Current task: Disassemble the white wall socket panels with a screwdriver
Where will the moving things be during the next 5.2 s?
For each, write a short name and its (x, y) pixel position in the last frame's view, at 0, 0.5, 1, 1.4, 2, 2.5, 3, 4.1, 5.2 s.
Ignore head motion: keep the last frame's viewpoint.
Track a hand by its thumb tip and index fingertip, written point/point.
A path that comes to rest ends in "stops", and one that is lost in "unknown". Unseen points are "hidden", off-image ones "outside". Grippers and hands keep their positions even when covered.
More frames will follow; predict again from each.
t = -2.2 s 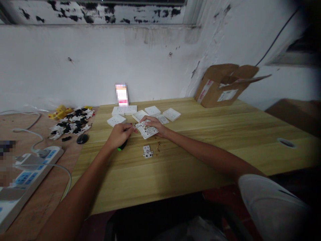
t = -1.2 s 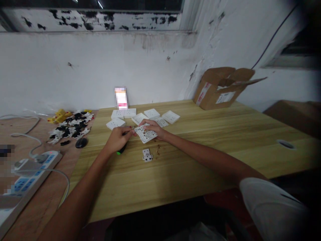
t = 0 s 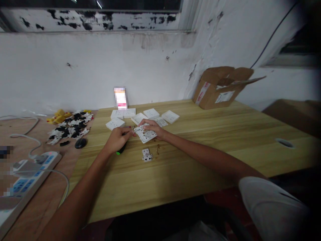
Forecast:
green and black screwdriver: (124, 145) (124, 145) (124, 144) (126, 139) (128, 135) (132, 134) hidden (128, 130) (127, 130)
left hand: (134, 131)/(135, 136) (135, 132)/(137, 137) (134, 132)/(135, 136) (134, 132)/(136, 133) (135, 131)/(136, 131) (136, 132)/(137, 132) (137, 132)/(137, 134) (136, 131)/(137, 134) (130, 130)/(130, 126)

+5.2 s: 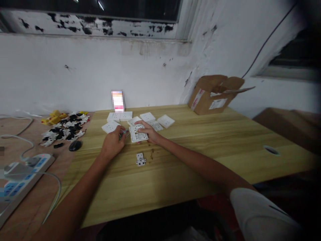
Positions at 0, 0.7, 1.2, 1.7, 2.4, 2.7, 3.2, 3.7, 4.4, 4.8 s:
white wall socket panel with exposed back: (138, 133) (135, 134) (132, 140) (136, 142) (136, 141) (133, 136) (132, 137) (133, 139) stops
green and black screwdriver: (122, 133) (120, 135) (120, 133) (130, 134) (144, 123) (150, 129) (150, 130) stops
left hand: (126, 133)/(125, 129) (125, 133)/(126, 131) (123, 131)/(124, 128) (133, 133)/(133, 131) (138, 148)/(137, 133) (136, 144)/(133, 128) (134, 145)/(135, 129) (134, 147)/(136, 130) stops
right hand: (138, 130)/(136, 124) (139, 131)/(134, 125) (136, 138)/(130, 130) (132, 131)/(129, 131) (140, 124)/(141, 126) (145, 129)/(143, 132) (144, 132)/(141, 134) (144, 133)/(142, 136) stops

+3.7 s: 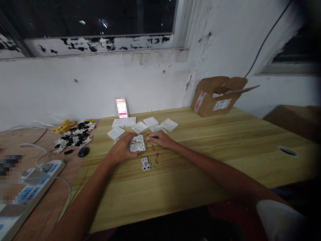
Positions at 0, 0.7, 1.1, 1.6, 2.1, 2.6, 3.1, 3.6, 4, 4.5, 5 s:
left hand: (137, 151)/(139, 135) (138, 152)/(140, 135) (138, 152)/(140, 135) (138, 153)/(140, 136) (139, 155)/(141, 140) (140, 156)/(143, 141) (139, 153)/(140, 137) (139, 155)/(142, 139) (138, 155)/(142, 138) (137, 154)/(142, 137) (131, 149)/(143, 140)
right hand: (147, 137)/(145, 140) (148, 136)/(147, 141) (148, 136)/(147, 141) (148, 137)/(147, 142) (147, 140)/(148, 145) (148, 140)/(150, 146) (146, 140)/(147, 145) (146, 140)/(147, 145) (146, 140)/(148, 145) (149, 135)/(149, 142) (150, 132)/(149, 134)

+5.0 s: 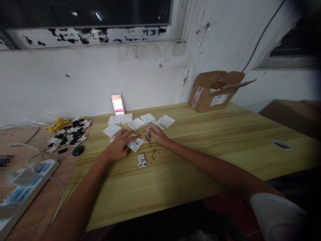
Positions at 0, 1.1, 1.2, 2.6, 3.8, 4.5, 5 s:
white wall socket panel with exposed back: (134, 143) (135, 140) (136, 141) (137, 134) (143, 128) stops
green and black screwdriver: (148, 134) (126, 133) (126, 134) (127, 140) (116, 150) stops
left hand: (127, 146)/(140, 137) (129, 135)/(129, 136) (130, 136)/(130, 136) (135, 141)/(133, 128) (139, 140)/(141, 145) stops
right hand: (146, 129)/(146, 131) (144, 141)/(138, 135) (145, 141)/(138, 134) (139, 132)/(136, 130) (145, 131)/(142, 127) stops

